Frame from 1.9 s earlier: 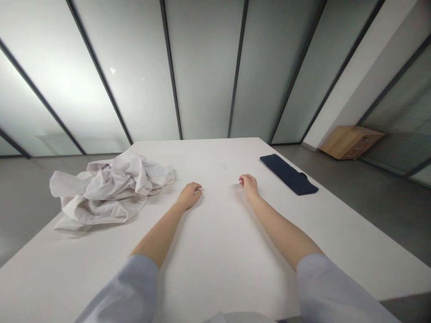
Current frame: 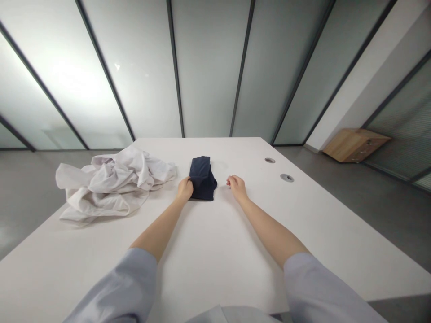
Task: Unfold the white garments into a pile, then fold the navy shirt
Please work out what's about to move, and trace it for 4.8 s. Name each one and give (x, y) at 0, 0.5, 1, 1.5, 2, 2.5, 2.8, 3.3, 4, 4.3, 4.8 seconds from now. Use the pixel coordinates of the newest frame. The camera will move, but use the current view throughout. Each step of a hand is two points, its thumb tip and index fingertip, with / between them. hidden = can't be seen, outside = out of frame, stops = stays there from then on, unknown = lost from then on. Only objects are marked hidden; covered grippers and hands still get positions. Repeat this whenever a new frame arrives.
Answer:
navy shirt: (202, 179) (200, 187) (208, 192) (205, 187) (207, 186) (207, 185) (214, 184) (216, 188) (216, 188) (215, 191) (221, 185)
left hand: (191, 182)/(195, 181) (178, 178)/(176, 171) (202, 186)/(201, 183) (189, 180)/(186, 168) (207, 192)/(208, 191) (176, 169)/(184, 169) (179, 174)/(175, 167) (207, 195)/(204, 185) (202, 197)/(209, 183) (197, 191)/(205, 186) (169, 174)/(174, 176)
right hand: (229, 177)/(227, 183) (216, 190)/(215, 183) (219, 186)/(221, 178) (225, 185)/(221, 184) (226, 179)/(225, 172) (218, 184)/(219, 181) (233, 181)/(235, 175) (236, 182)/(239, 179) (208, 195)/(206, 198) (229, 176)/(223, 177) (255, 174)/(257, 176)

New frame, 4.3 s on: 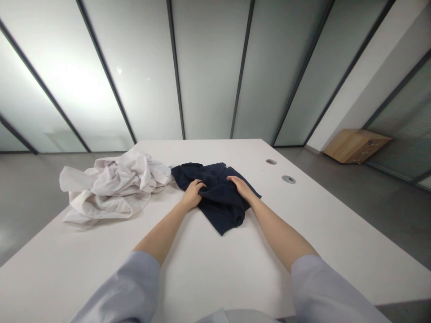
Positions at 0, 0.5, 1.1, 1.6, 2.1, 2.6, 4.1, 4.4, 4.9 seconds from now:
navy shirt: (217, 193) (223, 187) (214, 194) (214, 194) (176, 144) hidden (102, 200) stops
left hand: (199, 193)/(207, 188) (171, 176)/(176, 178) (214, 206)/(215, 181) (208, 199)/(213, 191) (169, 150)/(160, 137) unknown
right hand: (231, 177)/(225, 178) (257, 175)/(258, 178) (219, 191)/(214, 192) (221, 189)/(218, 194) (237, 176)/(234, 181) (233, 178)/(231, 182) (226, 193)/(231, 181) (224, 194)/(230, 182) (222, 196)/(229, 182)

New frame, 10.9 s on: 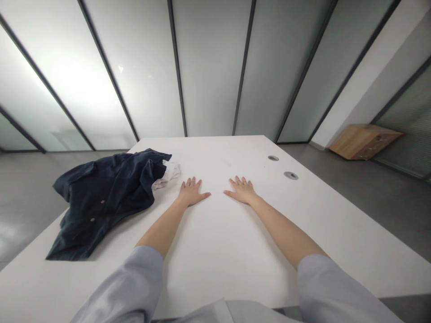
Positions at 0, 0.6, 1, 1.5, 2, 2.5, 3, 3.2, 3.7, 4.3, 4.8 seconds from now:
navy shirt: (106, 196) (106, 196) (106, 196) (106, 196) (106, 196) (102, 193) (120, 182) (130, 175) (193, 185) (234, 179) (222, 177)

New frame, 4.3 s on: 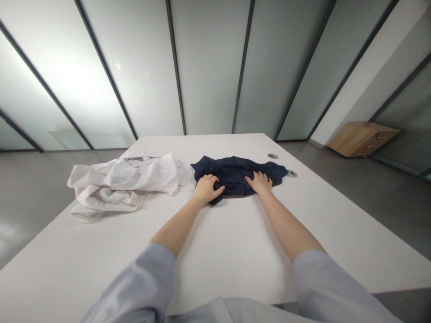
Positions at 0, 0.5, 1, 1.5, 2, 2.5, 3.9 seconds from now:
navy shirt: (234, 177) (223, 175) (226, 171) (227, 170) (226, 169) (217, 174) (219, 176)
left hand: (223, 188)/(220, 184) (206, 178)/(205, 178) (220, 184)/(215, 178) (219, 191)/(217, 184) (215, 189)/(210, 173) (216, 182)/(218, 179) (202, 174)/(205, 176)
right hand: (246, 177)/(252, 173) (233, 182)/(234, 181) (235, 182)/(238, 176) (235, 183)/(237, 185) (239, 183)/(239, 179) (226, 174)/(216, 182) (235, 179)/(238, 180)

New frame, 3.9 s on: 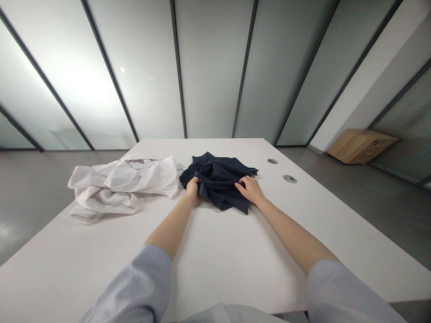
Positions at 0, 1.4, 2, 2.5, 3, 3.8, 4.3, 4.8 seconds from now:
navy shirt: (219, 180) (227, 186) (225, 191) (226, 188) (229, 186) (223, 187) (224, 188) (227, 203)
left hand: (202, 177)/(205, 179) (208, 180)/(209, 183) (204, 182)/(201, 178) (198, 180)/(193, 178) (209, 161)/(217, 168) (188, 196)/(189, 195) (202, 184)/(201, 178) (219, 203)/(208, 196)
right hand: (235, 183)/(238, 184) (232, 185)/(233, 178) (231, 195)/(234, 186) (239, 186)/(241, 180) (240, 185)/(242, 180) (239, 187)/(241, 180) (230, 185)/(233, 178) (233, 188)/(233, 183)

